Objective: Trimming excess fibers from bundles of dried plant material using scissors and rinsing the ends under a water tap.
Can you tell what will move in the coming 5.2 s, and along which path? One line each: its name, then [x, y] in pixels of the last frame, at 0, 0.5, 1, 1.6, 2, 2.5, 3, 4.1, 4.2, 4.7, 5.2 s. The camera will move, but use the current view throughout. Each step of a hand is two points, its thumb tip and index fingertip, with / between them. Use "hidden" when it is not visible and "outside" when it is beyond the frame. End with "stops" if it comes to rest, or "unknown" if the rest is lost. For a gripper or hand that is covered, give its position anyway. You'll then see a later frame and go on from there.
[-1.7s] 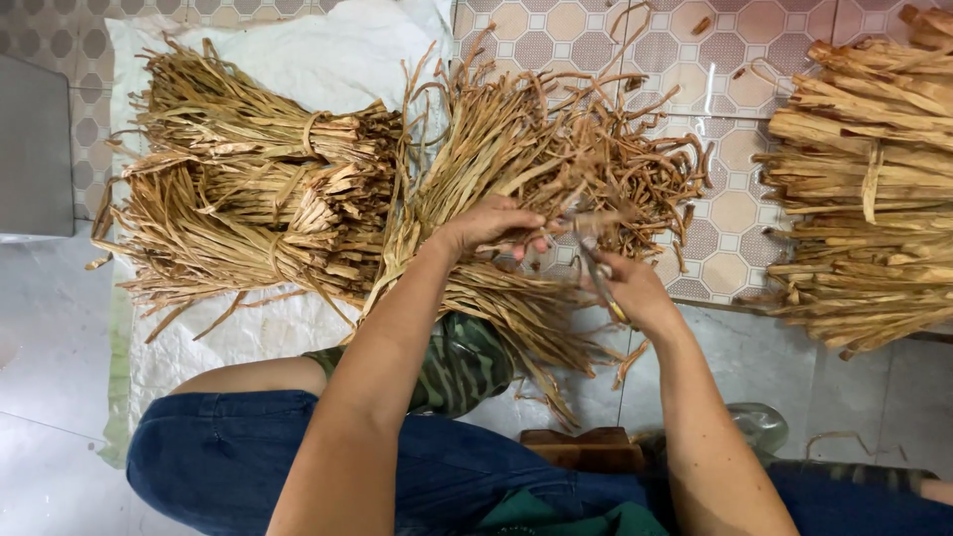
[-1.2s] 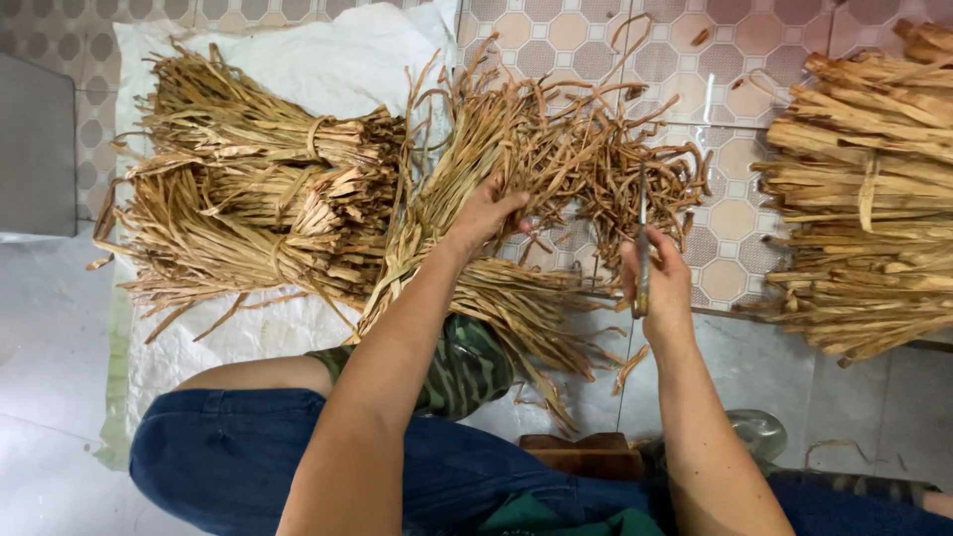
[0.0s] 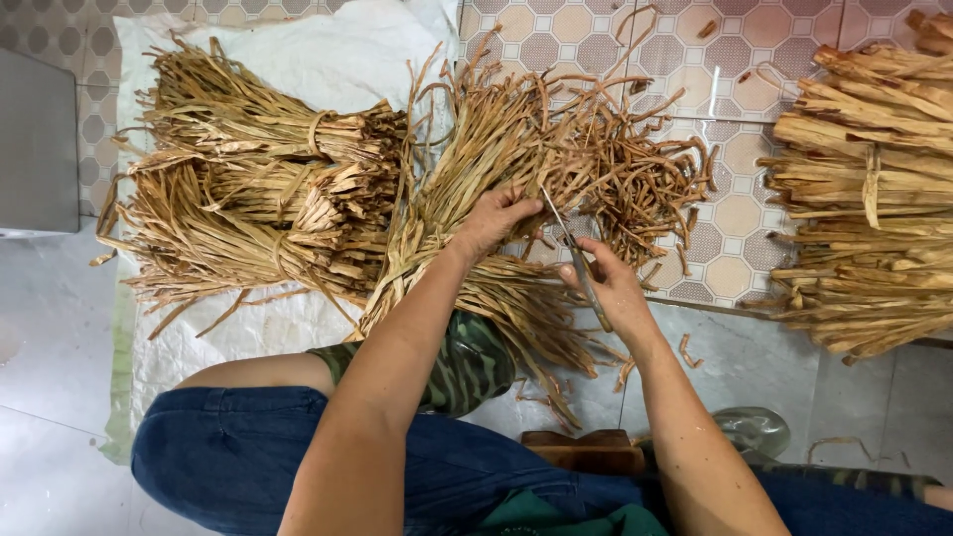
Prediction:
metal scissors: [576, 256] [578, 257] [616, 263] [621, 242] [603, 245] [607, 250] [621, 272] [575, 264] [576, 262] [656, 248] [662, 252]
left hand: [539, 202]/[544, 203] [537, 193]/[538, 200] [533, 191]/[538, 192] [541, 205]/[543, 210] [554, 236]/[562, 233] [548, 217]/[552, 216] [548, 206]/[547, 219] [557, 235]/[559, 242] [552, 239]/[555, 246] [552, 228]/[556, 233] [554, 252]/[543, 228]
right hand: [561, 270]/[576, 245] [560, 270]/[569, 247] [601, 250]/[608, 238] [602, 248]/[603, 235] [594, 248]/[585, 247] [593, 262]/[599, 248] [593, 297]/[605, 255] [553, 295]/[582, 258] [554, 294]/[581, 259] [635, 236]/[635, 241] [637, 244]/[640, 246]

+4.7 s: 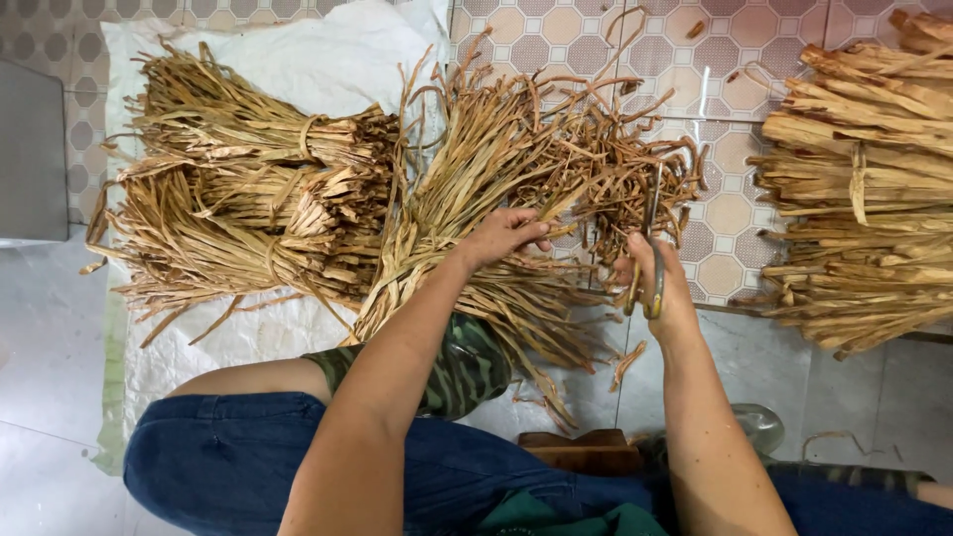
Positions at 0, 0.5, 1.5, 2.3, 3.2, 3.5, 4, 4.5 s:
metal scissors: [651, 246] [657, 250] [528, 332] [607, 229] [556, 233] [568, 237] [579, 265] [552, 250]
left hand: [547, 227]/[551, 232] [549, 251]/[538, 227] [482, 243]/[472, 206] [486, 221]/[492, 226] [495, 223]/[498, 237] [496, 225]/[499, 240] [495, 221]/[501, 241] [497, 214]/[503, 226]
right hand: [630, 235]/[629, 240] [632, 242]/[635, 245] [520, 337]/[514, 306] [591, 224]/[593, 233] [534, 251]/[563, 216] [545, 256]/[573, 223] [546, 267]/[559, 225] [534, 274]/[548, 243]

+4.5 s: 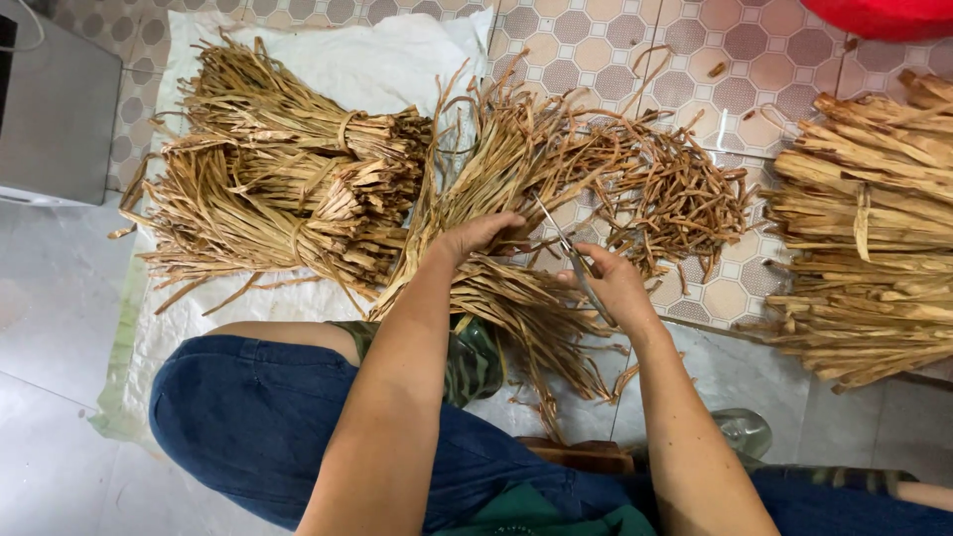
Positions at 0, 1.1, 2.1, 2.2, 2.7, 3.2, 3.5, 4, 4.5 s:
metal scissors: [575, 259] [611, 240] [600, 251] [600, 252] [599, 250] [612, 249] [611, 251] [611, 255] [586, 253]
left hand: [525, 221]/[528, 234] [530, 238]/[530, 244] [540, 252]/[530, 222] [538, 252]/[532, 220] [536, 248]/[544, 213] [530, 243]/[534, 213] [528, 240]/[541, 210] [524, 237]/[535, 205] [528, 245]/[536, 219]
right hand: [556, 279]/[570, 253] [589, 249]/[600, 231] [576, 269]/[601, 251] [573, 268]/[600, 248] [572, 266]/[602, 245] [589, 269]/[617, 240] [587, 271]/[611, 249] [589, 275]/[609, 255] [564, 274]/[589, 248]

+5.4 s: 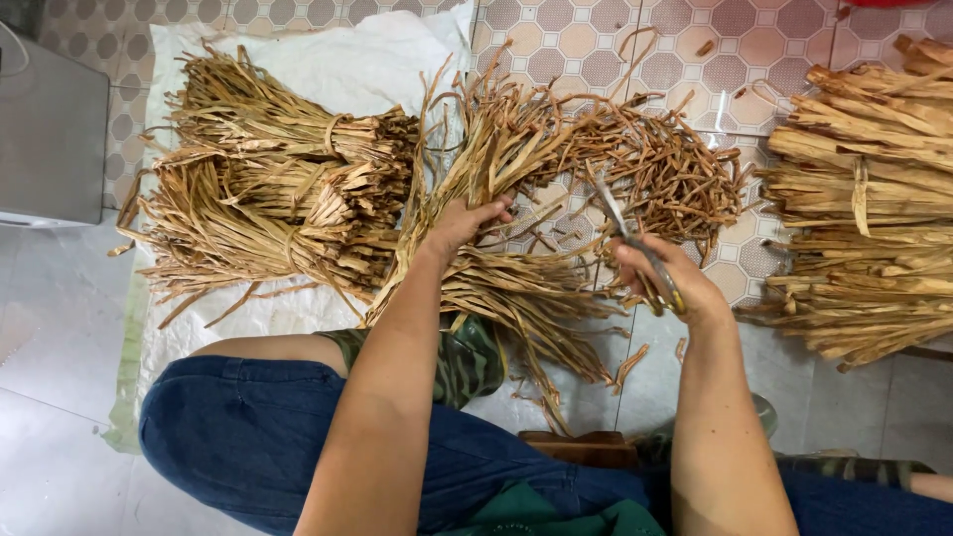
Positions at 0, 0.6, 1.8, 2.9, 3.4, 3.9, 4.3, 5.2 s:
metal scissors: [631, 241] [620, 247] [619, 237] [626, 246] [614, 251] [611, 251] [640, 259] [524, 326]
left hand: [505, 206]/[497, 206] [511, 219]/[485, 212] [529, 236]/[522, 244] [522, 256]/[528, 253] [519, 261]/[528, 255] [519, 256]/[528, 254] [542, 266]/[545, 260] [492, 235]/[484, 178]
right hand: [619, 249]/[615, 252] [603, 247]/[603, 257] [603, 240]/[608, 252] [632, 244]/[612, 256] [613, 247]/[601, 259] [609, 254]/[595, 263] [617, 239]/[618, 248] [518, 322]/[513, 298]

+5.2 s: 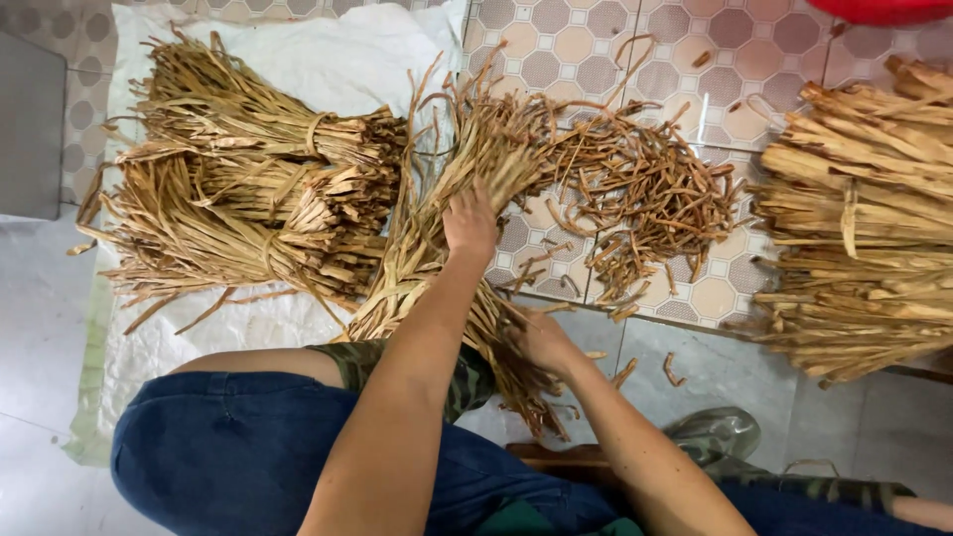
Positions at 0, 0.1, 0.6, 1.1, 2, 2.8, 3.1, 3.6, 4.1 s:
metal scissors: [514, 331] [512, 329] [550, 294] [590, 256] [598, 255] [624, 242] [616, 247] [613, 243] [569, 249]
left hand: [481, 237]/[474, 179] [486, 232]/[474, 217] [518, 291]/[531, 272] [521, 209]/[521, 205] [537, 200]/[532, 202] [544, 210]/[539, 225] [527, 197]/[531, 215] [542, 214]/[537, 220] [541, 299]/[524, 268]
right hand: [508, 327]/[503, 302] [506, 327]/[505, 302] [513, 318]/[516, 298] [575, 268]/[590, 250] [578, 253]/[589, 230] [595, 253]/[606, 236] [610, 246]/[603, 244] [591, 254]/[593, 244] [557, 258]/[569, 235]

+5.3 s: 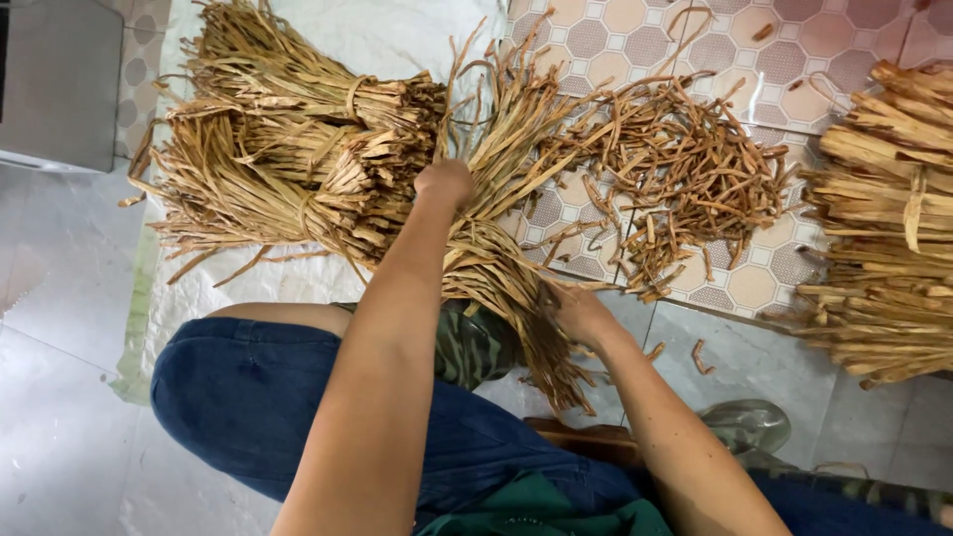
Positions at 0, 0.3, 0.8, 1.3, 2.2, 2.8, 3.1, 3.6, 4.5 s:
metal scissors: [546, 298] [553, 300] [554, 296] [557, 298] [631, 241] [636, 240] [656, 240] [562, 300] [565, 294]
left hand: [460, 185]/[446, 178] [492, 134]/[485, 139] [647, 103]/[629, 80] [532, 175]/[502, 165] [580, 198]/[585, 185] [577, 223]/[595, 208] [566, 229]/[575, 227] [527, 183]/[522, 186] [500, 144]/[497, 137]
right hand: [546, 305]/[548, 277] [550, 306]/[552, 279] [553, 304]/[552, 274] [555, 305]/[551, 278] [630, 248]/[617, 242] [628, 248]/[620, 239] [634, 240]/[634, 235] [557, 297]/[551, 284] [553, 301]/[563, 279]

